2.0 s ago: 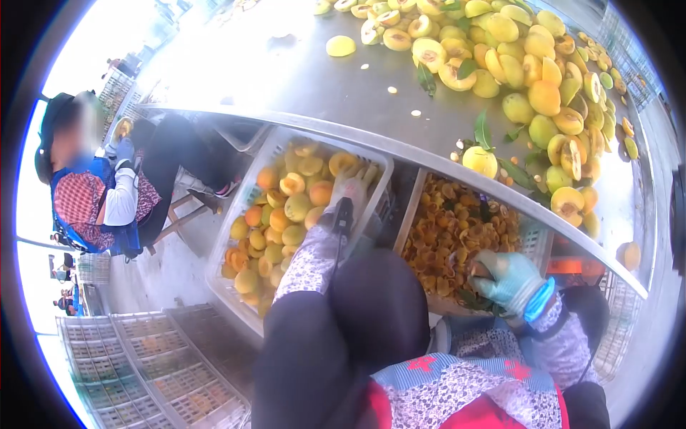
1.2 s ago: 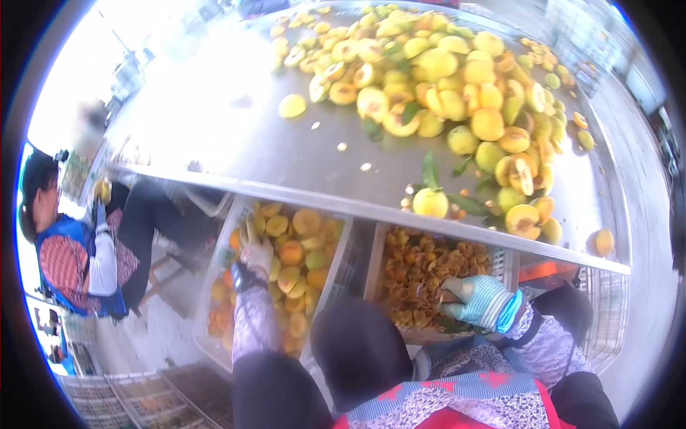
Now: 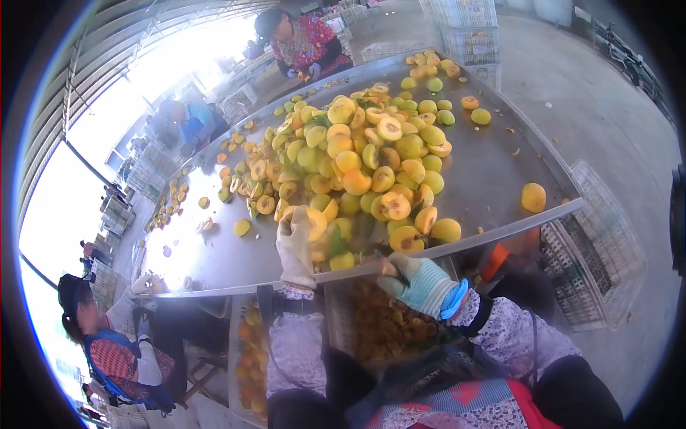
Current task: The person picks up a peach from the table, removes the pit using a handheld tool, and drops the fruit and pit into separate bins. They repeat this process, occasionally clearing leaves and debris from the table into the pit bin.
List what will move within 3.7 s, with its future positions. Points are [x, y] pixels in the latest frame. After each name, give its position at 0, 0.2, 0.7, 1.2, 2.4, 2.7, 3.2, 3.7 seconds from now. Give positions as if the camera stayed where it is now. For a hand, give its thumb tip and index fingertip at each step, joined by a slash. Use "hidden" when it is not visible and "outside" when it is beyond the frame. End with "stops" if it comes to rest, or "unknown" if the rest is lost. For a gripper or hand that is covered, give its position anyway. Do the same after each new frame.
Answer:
metal pitting tool: [384, 267] [370, 244] [354, 250] [356, 256] [358, 266] [355, 274] [352, 283] [355, 286]
yellow peach half: [308, 223] [352, 231] [338, 241] [341, 245] [343, 257] [344, 262] [347, 267] [348, 277]
left hand: [302, 212]/[305, 212] [338, 219]/[350, 209] [310, 226]/[332, 212] [314, 231]/[333, 217] [319, 235]/[339, 230] [320, 238]/[339, 237] [329, 236]/[347, 248] [328, 242]/[344, 263]
right hand: [382, 279]/[389, 274] [369, 257]/[378, 251] [353, 256]/[366, 256] [354, 262]/[365, 261] [354, 270]/[364, 273] [349, 279]/[355, 280] [345, 287]/[348, 301] [359, 295]/[373, 323]

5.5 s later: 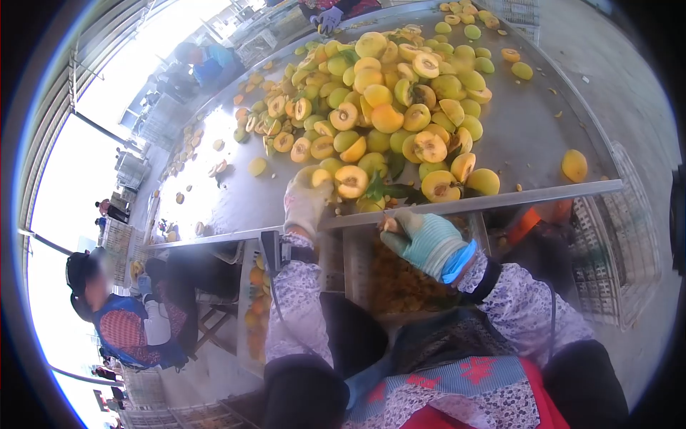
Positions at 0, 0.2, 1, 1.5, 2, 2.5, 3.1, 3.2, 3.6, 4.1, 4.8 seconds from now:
metal pitting tool: [387, 225] [375, 204] [369, 222] [362, 233] [374, 253] [410, 245] [387, 243] [390, 237] [372, 237] [365, 258] [382, 264]
yellow peach half: [314, 179] [330, 180] [355, 208] [354, 217] [355, 215] [288, 260] hidden hidden hidden hidden hidden
bunch of peach halves: hidden hidden hidden hidden hidden hidden hidden [285, 129] [291, 126] [230, 168] [200, 207]
left hand: [326, 180]/[315, 168] [333, 176]/[329, 163] [325, 183]/[349, 175] [322, 187]/[351, 190] [327, 185]/[348, 185] [256, 245]/[275, 234] [281, 191]/[266, 184] [320, 125]/[307, 117] [352, 94]/[340, 87] [269, 143]/[264, 140] [233, 175]/[229, 173]
right hand: [386, 235]/[398, 227] [372, 218]/[387, 212] [364, 229]/[375, 232] [360, 248]/[365, 272] [379, 264]/[387, 273] [399, 251]/[411, 245] [389, 253]/[406, 245] [394, 247]/[407, 238] [374, 244]/[376, 233] [371, 262]/[361, 249] [377, 275]/[379, 265]

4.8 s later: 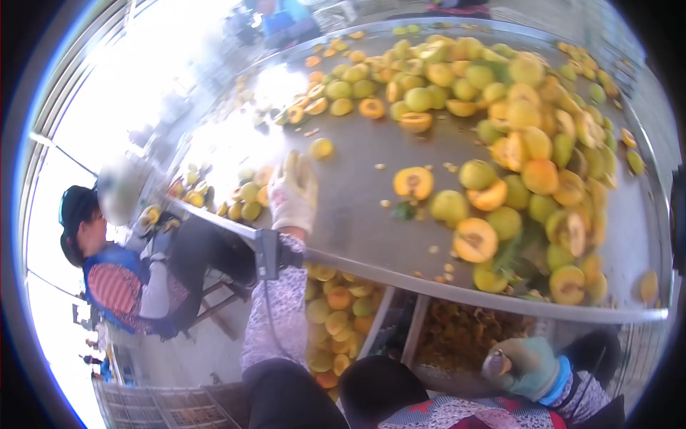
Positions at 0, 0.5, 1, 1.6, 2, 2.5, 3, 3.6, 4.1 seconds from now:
metal pitting tool: [495, 364] [548, 365] [541, 312] [505, 313] [509, 317] [511, 322] [505, 339] [524, 355] [516, 324]
yellow peach half: [475, 239] [475, 239] [494, 263] [490, 285] [495, 288] [499, 297] [503, 308] [507, 308] hidden
bunch of peach halves: [247, 197] [268, 192] stops
left hand: [306, 163]/[298, 156] [507, 176]/[483, 153] [548, 285]/[535, 245] [515, 278]/[532, 271] [524, 281]/[534, 275] [527, 298]/[540, 287] [551, 295]/[542, 311] [538, 297]/[546, 310] [332, 305]/[334, 298]
right hand: [486, 375]/[491, 363] [547, 379]/[550, 371] [536, 328]/[541, 317] [499, 323]/[500, 317] [503, 326]/[503, 322] [504, 335]/[506, 320] [498, 350]/[487, 341] [517, 375]/[501, 393] [517, 337]/[522, 329]

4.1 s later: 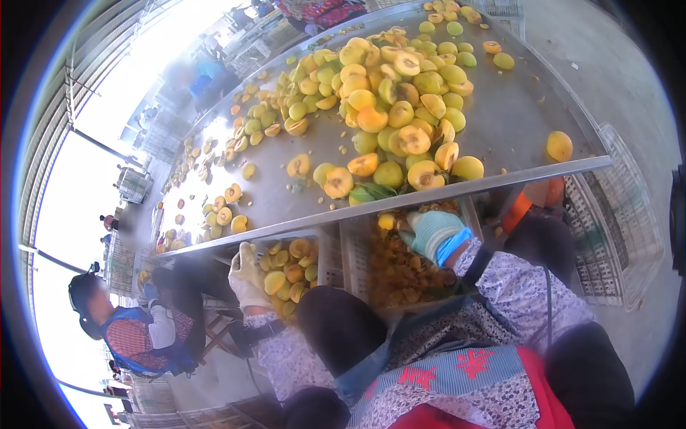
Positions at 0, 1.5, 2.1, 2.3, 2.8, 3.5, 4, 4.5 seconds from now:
metal pitting tool: [398, 224] [356, 206] [361, 216] [361, 215] [366, 198] [365, 211] [379, 222] [381, 223]
yellow peach half: [338, 182] [338, 193] [346, 196] [346, 197] [345, 187] [349, 201] [363, 208] [369, 202]
left hand: [244, 235]/[253, 239] [302, 176]/[324, 165] [320, 172]/[345, 174] [316, 172]/[346, 176] [318, 173]/[330, 155] [320, 178]/[352, 175] [329, 173]/[366, 186] [349, 177]/[369, 182]
right hand: [402, 233]/[413, 229] [351, 215]/[363, 206] [356, 223]/[359, 226] [355, 224]/[353, 231] [360, 206]/[365, 211] [360, 217]/[373, 214] [373, 227]/[377, 227] [372, 231]/[373, 238]

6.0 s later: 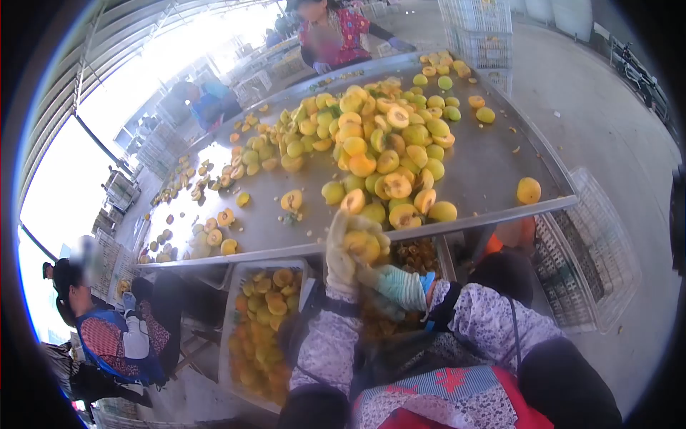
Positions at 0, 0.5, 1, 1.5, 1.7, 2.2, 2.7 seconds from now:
yellow peach half: [361, 246] [354, 243] [353, 244] [353, 249] [362, 249] [352, 257] [322, 253]
left hand: [339, 214]/[362, 224] [328, 214]/[354, 218] [332, 214]/[359, 224] [328, 218]/[355, 226] [333, 219]/[361, 228] [323, 228]/[349, 229] [295, 234]/[316, 234]
right hand: [356, 273]/[365, 296] [356, 273]/[358, 277] [362, 270]/[373, 266] [362, 269]/[372, 271] [361, 272]/[366, 282] [373, 288]/[358, 274] [368, 288]/[374, 290]

